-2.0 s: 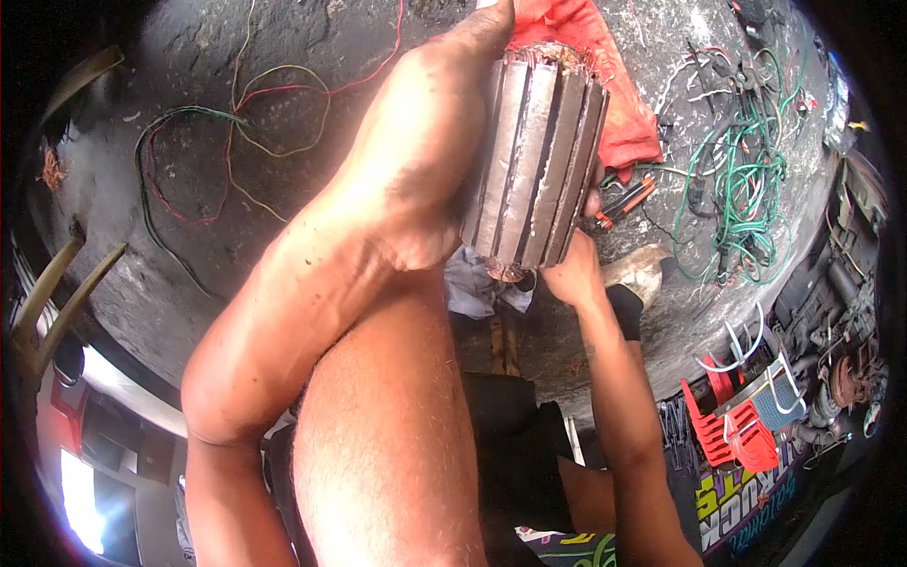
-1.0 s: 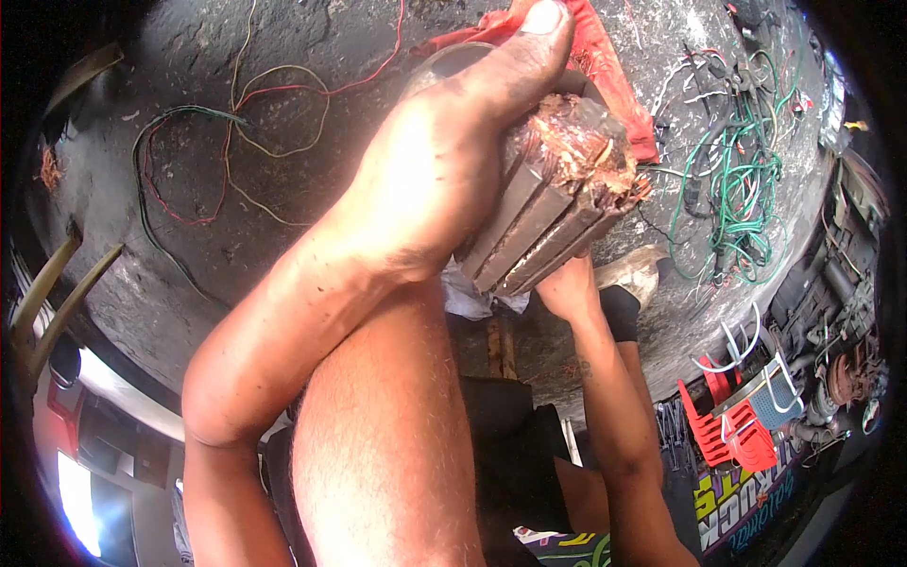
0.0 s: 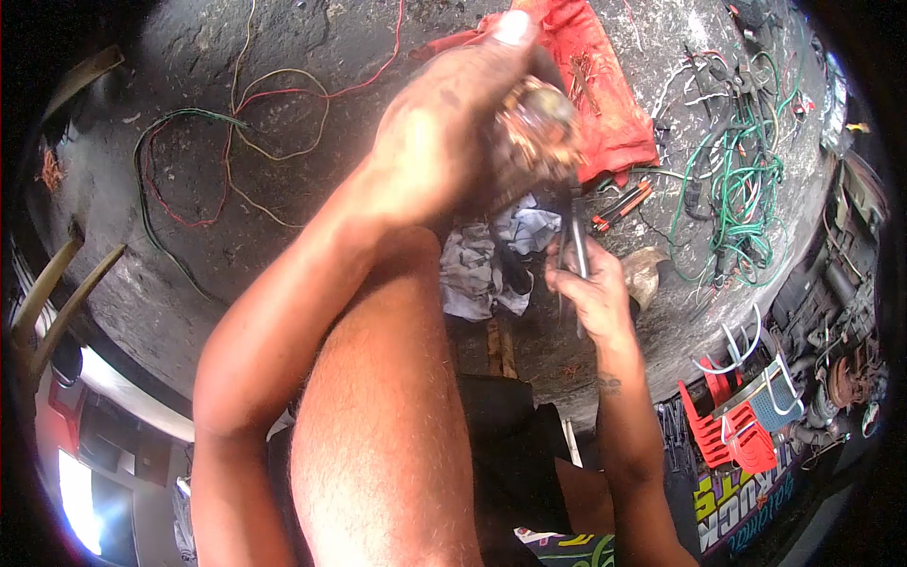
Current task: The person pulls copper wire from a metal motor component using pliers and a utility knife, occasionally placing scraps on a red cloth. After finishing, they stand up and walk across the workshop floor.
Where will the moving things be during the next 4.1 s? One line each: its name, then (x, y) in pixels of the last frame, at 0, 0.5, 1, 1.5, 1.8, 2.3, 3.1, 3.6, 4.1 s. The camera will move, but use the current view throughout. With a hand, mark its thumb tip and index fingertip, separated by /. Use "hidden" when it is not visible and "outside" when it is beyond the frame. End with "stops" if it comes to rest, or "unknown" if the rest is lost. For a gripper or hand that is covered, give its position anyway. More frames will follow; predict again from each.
slotted metal motor armature: (527, 142) (485, 99) (496, 94) (491, 94) (471, 123) (491, 133) (536, 144) (462, 107) (414, 88)
steel pliers: (575, 230) (652, 183) (670, 137) (619, 132) (595, 229) (594, 263) (694, 228) (698, 202) (684, 250)
left hand: (469, 24)/(538, 68) (442, 13)/(482, 56) (436, 3)/(496, 71) (431, 11)/(495, 67) (387, 8)/(510, 68) outside/(545, 53) outside/(616, 77) outside/(608, 108) outside/(448, 14)
right hand: (551, 269)/(553, 249) (590, 288)/(599, 263) (610, 208)/(612, 204) (620, 195)/(627, 204) (579, 346)/(595, 313) (573, 387)/(581, 348) (785, 295)/(763, 230) (790, 292)/(766, 224) (776, 339)/(755, 275)

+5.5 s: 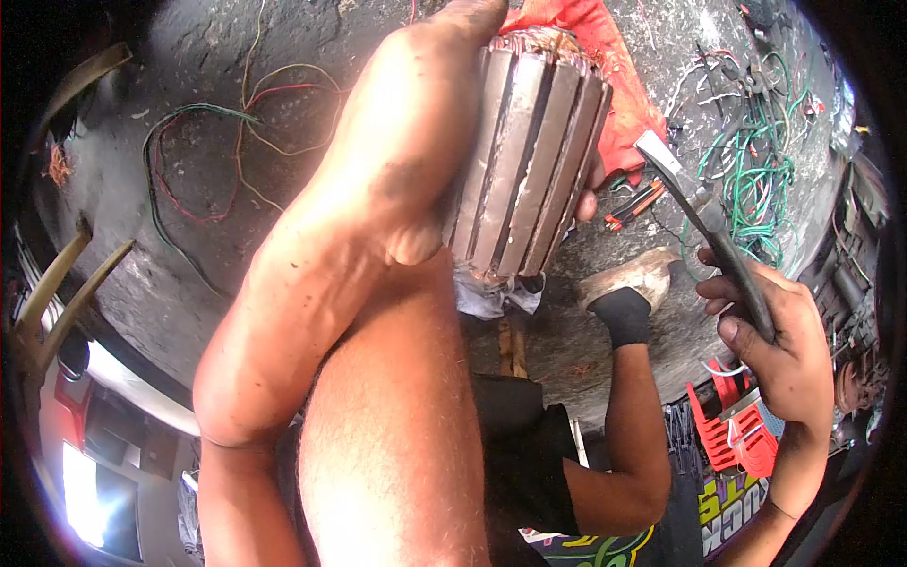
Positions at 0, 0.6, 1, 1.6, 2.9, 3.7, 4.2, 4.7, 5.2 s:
slotted metal motor armature: (527, 156) (491, 113) (491, 116) (484, 115) (437, 95) (436, 97) (437, 99) (445, 98) (462, 96)
steel pliers: (706, 227) (685, 241) (676, 258) (652, 260) (519, 224) (518, 219) (551, 220) (551, 220) hidden
black-handled screwdriver: (524, 262) (524, 262) (524, 262) (524, 262) hidden hidden (522, 252) (558, 267) (544, 203)
left hand: outside/(587, 43) (422, 17)/(556, 38) (420, 39)/(549, 48) (422, 51)/(531, 45) (417, 32)/(468, 60) (413, 32)/(466, 54) (416, 32)/(468, 66) (419, 32)/(468, 51) (435, 30)/(488, 65)
right hand: (729, 335)/(717, 283) (698, 344)/(690, 303) (678, 366)/(667, 330) (653, 369)/(640, 333) (519, 245)/(546, 220) (518, 251)/(541, 219) (529, 255)/(538, 240) (556, 301)/(563, 260) (557, 233)/(547, 188)

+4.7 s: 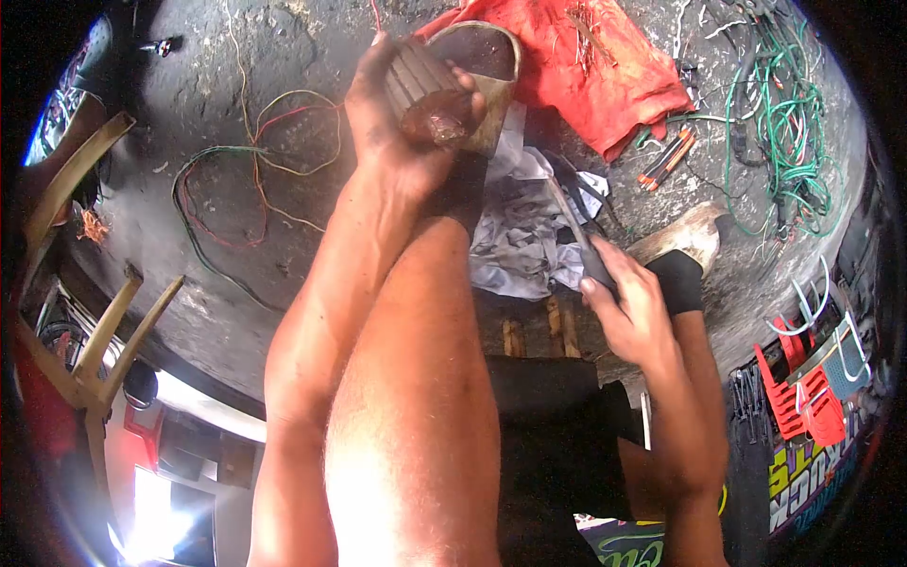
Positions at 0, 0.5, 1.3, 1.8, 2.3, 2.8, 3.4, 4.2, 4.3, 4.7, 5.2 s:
slotted metal motor armature: (425, 92) (441, 86) (448, 85) (461, 79) (453, 81) (437, 86) (436, 88) (444, 90) (444, 90) (428, 95) (456, 112)
black-handled screwdriver: (581, 241) (537, 179) (506, 188) (553, 179) (517, 174) (526, 193) (533, 176) (541, 170) (532, 173) (529, 203) (576, 218)
left hand: (378, 37)/(434, 40) (393, 30)/(458, 48) (403, 27)/(450, 45) (414, 26)/(464, 49) (404, 26)/(455, 48) (386, 33)/(439, 45) (390, 33)/(441, 45) (400, 27)/(443, 43) (400, 26)/(445, 44) (380, 36)/(430, 50) (364, 37)/(469, 50)
right hand: (587, 277)/(590, 232) (560, 208)/(543, 160) (514, 208)/(517, 177) (557, 191)/(554, 164) (525, 194)/(521, 183) (552, 231)/(551, 186) (558, 210)/(552, 177) (552, 184)/(554, 173) (544, 190)/(544, 183) (544, 225)/(551, 209) (580, 253)/(586, 216)

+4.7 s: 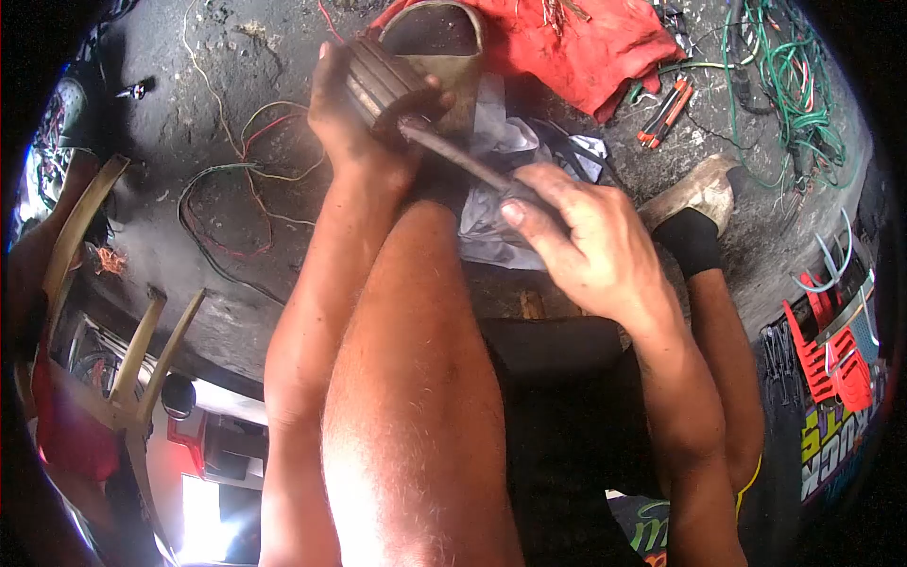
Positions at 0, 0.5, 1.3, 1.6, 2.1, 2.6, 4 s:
slotted metal motor armature: (387, 88) (407, 103) (452, 124) (379, 101) (358, 142) (316, 128) (338, 189)
black-handled screwdriver: (499, 183) (552, 195) (504, 54) (645, 166) (551, 127) (536, 127) (536, 127)
left hand: (323, 44)/(381, 42) (298, 55)/(412, 37) (341, 43)/(417, 51) (254, 65)/(383, 41) (259, 114)/(357, 96) (226, 110)/(313, 85) (247, 163)/(333, 139)
right hand: (516, 204)/(527, 185) (557, 230)/(565, 188) (516, 120)/(502, 115) (645, 215)/(627, 191) (553, 159)/(571, 137) outside outside

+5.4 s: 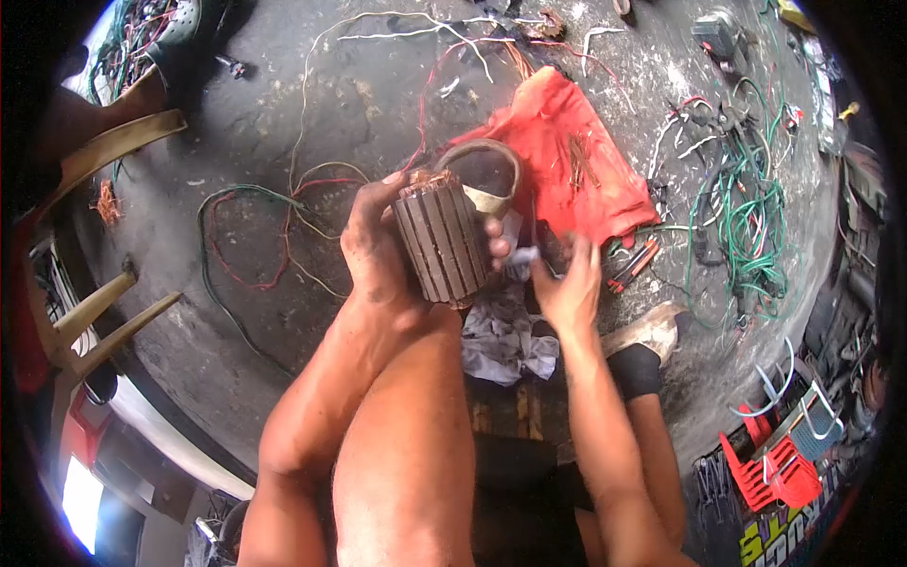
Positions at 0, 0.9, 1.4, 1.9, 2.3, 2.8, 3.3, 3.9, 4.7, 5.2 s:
slotted metal motor armature: (442, 240) (491, 235) (484, 234) (478, 236) (470, 232) (514, 248) (558, 282) (572, 267) (490, 230) (485, 232)
curved copper scrap with white tips: (547, 26) (537, 32) (638, 114) (573, 187) stops
small copper winding scrap: hidden hidden hidden hidden hidden (562, 467) (518, 437) (537, 389) (582, 228) (582, 228)
left hand: (388, 169)/(466, 184) (479, 170)/(514, 195) (466, 172)/(505, 197) (464, 169)/(497, 190) (453, 172)/(474, 178) (539, 222)/(531, 214) (590, 264)/(572, 255) (545, 332)/(544, 322) (479, 170)/(505, 190) (469, 169)/(500, 195)
right hand: (542, 249)/(568, 224) (527, 37)/(541, 29) (638, 102)/(626, 94) (604, 210)/(613, 197) (702, 321)/(709, 300) (569, 469)/(569, 467) (531, 432)/(531, 438) (573, 411)/(571, 410) (610, 203)/(611, 195) (586, 208)/(600, 187)

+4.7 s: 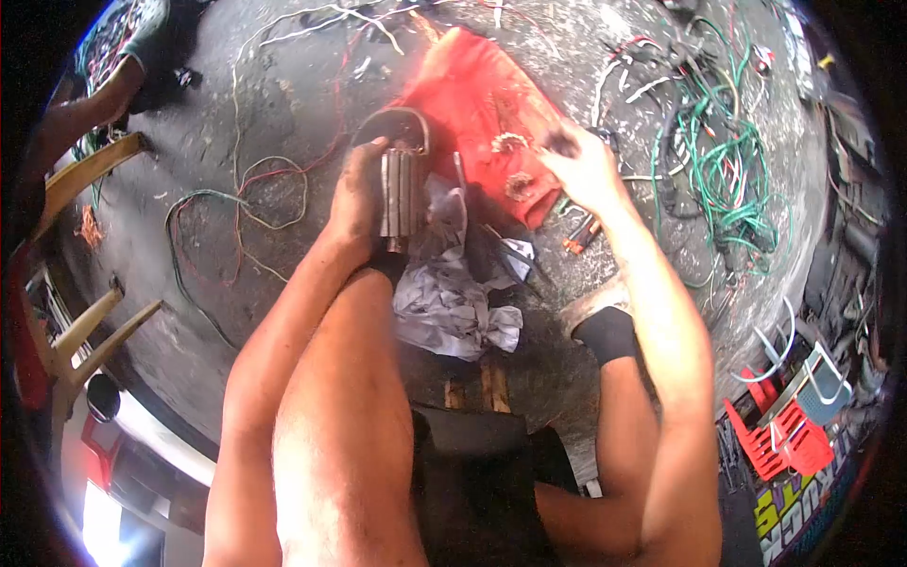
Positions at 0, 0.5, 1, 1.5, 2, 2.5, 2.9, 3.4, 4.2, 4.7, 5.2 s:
slotted metal motor armature: (401, 196) (394, 198) (387, 198) (375, 180) (380, 193) (370, 207) (376, 208) (383, 210) (384, 210) (398, 222) (381, 213)
small copper winding scrap: (519, 184) (519, 184) (544, 160) (514, 133) stops
left hand: (379, 138)/(414, 154) (367, 138)/(408, 159) (361, 139)/(401, 156) (349, 132)/(396, 146) (344, 144)/(392, 145) (337, 169)/(394, 165) unknown
right hand: (541, 153)/(544, 145) (519, 163)/(535, 139) (525, 166)/(548, 135) (434, 217)/(446, 181) (391, 221)/(410, 179) (395, 245)/(415, 204) (401, 249)/(421, 210) (397, 249)/(426, 211) (411, 256)/(436, 211) (415, 263)/(432, 199) (410, 264)/(426, 206)

